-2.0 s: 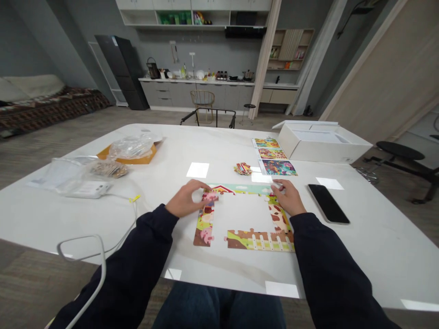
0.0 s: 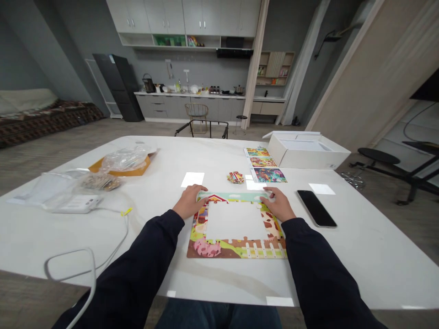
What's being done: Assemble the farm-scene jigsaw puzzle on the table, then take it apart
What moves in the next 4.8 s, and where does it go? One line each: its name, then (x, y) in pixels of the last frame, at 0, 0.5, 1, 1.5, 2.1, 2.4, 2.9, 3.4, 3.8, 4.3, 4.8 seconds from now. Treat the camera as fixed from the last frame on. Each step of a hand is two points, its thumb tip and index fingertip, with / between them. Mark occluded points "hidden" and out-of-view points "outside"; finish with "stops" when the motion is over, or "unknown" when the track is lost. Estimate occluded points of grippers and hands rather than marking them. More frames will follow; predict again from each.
red and orange barn puzzle piece: hidden hidden hidden (234, 175) (235, 173) (231, 183) (222, 206) (212, 207) stops
left hand: (207, 200)/(208, 194) (206, 196)/(207, 195) (205, 191)/(206, 190) (202, 189)/(204, 188) (203, 189)/(205, 188) (215, 198)/(217, 189) (223, 212)/(223, 205) (217, 215)/(216, 206) (216, 212)/(219, 209) (215, 212)/(219, 210) (217, 209)/(218, 211)
right hand: (262, 196)/(264, 189) (261, 197)/(262, 190) (254, 188)/(253, 176) (237, 181)/(230, 171) (235, 180)/(231, 168) (225, 183)/(228, 183) (221, 198)/(222, 194) (251, 192)/(249, 188) (250, 196)/(247, 192) stops

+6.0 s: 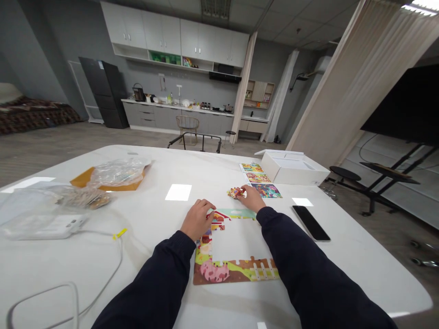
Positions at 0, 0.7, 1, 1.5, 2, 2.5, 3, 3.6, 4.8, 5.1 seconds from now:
barn window puzzle piece: (240, 193) (223, 214) (223, 213) (219, 235) (220, 235) (220, 234) (220, 235) (220, 234) stops
left hand: (213, 211)/(216, 211) (228, 219)/(228, 213) (228, 220)/(227, 216) (222, 246)/(224, 242) (223, 244)/(225, 243) (220, 242)/(221, 243) (218, 242)/(221, 242) (217, 241)/(222, 242) (209, 217)/(212, 217) (208, 216)/(212, 216)
right hand: (239, 196)/(240, 190) (226, 217)/(226, 207) (229, 214)/(227, 209) (264, 212)/(260, 209) (263, 213)/(259, 212) (262, 214)/(259, 213) (262, 214)/(258, 213) (262, 214)/(258, 213) (238, 198)/(238, 189) (238, 196)/(238, 188)

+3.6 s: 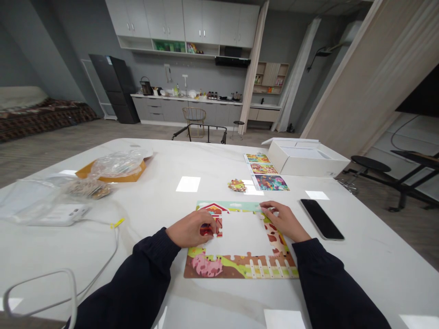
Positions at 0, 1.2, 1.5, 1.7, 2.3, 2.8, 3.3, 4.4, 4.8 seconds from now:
green and tan puzzle piece: hidden (238, 184) (239, 184) (240, 182) (219, 208) (221, 214) (215, 205) (212, 247) (212, 248)
left hand: (210, 235)/(215, 236) (204, 209)/(207, 210) (203, 209)/(207, 209) (203, 209)/(208, 207) (217, 219)/(212, 209) (216, 222)/(216, 210) (209, 212)/(212, 201) (205, 258)/(213, 237) (208, 257)/(213, 246)
right hand: (263, 208)/(259, 207) (238, 190)/(238, 180) (239, 188)/(239, 179) (237, 185)/(239, 175) (215, 210)/(224, 207) (230, 210)/(233, 206) (264, 201)/(263, 199) stops

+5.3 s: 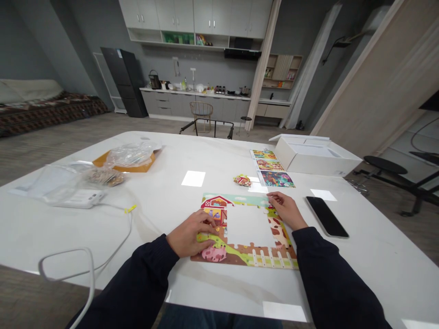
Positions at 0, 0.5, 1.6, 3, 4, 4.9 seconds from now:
red barn roof puzzle piece: (242, 180) (242, 180) (243, 180) (228, 208) stops
left hand: (212, 242)/(220, 237) (214, 238)/(221, 238) (215, 197)/(214, 201) (224, 213)/(227, 210) (221, 209)/(227, 206) (222, 213)/(228, 211)
right hand: (269, 197)/(268, 197) (269, 198)/(267, 197) (244, 181)/(246, 175) (228, 212)/(233, 204) (236, 217)/(237, 205) (235, 215)/(234, 207)

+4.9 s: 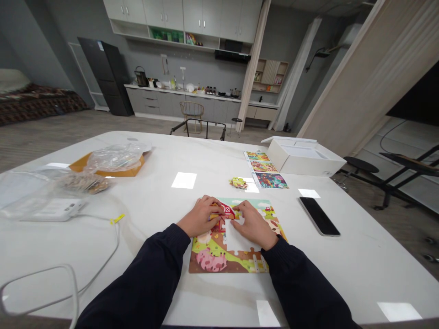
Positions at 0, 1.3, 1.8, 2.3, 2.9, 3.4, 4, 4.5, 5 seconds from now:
green meadow puzzle piece: (239, 182) (241, 179) (246, 212) (243, 213) stops
yellow-green puzzle piece: hidden hidden (239, 182) (239, 182) (239, 182) (239, 182) (239, 182) (237, 180) (261, 200)
left hand: (220, 218)/(226, 216) (216, 209)/(221, 209) stops
right hand: (233, 220)/(232, 211) (244, 184)/(244, 175) (253, 219)/(247, 211) (249, 220)/(244, 212) (250, 219)/(243, 212) (248, 220)/(242, 214) (248, 201)/(245, 189) (237, 186)/(237, 179) (263, 204)/(260, 195)

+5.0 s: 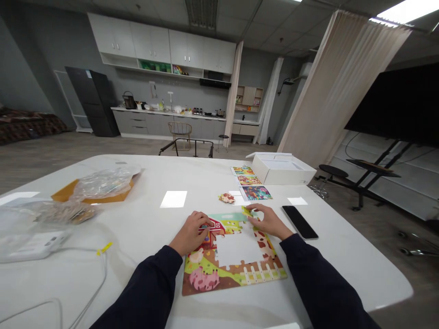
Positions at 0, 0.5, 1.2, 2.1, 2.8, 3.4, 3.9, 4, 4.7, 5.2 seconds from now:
yellow-green puzzle piece: (247, 212) (247, 224) (247, 225) (243, 225) stops
cream and brown puzzle piece: (227, 197) (227, 197) (227, 197) (230, 197) (226, 237) (241, 238) (245, 238) (245, 238) (240, 243) (239, 241)
right hand: (249, 216)/(246, 208) (251, 233)/(244, 224) (250, 233)/(244, 225) (231, 202)/(229, 196) (234, 238)/(230, 231) (246, 242)/(241, 234) (249, 243)/(245, 236) (250, 243)/(246, 236) (246, 249)/(243, 236) (245, 249)/(242, 236)

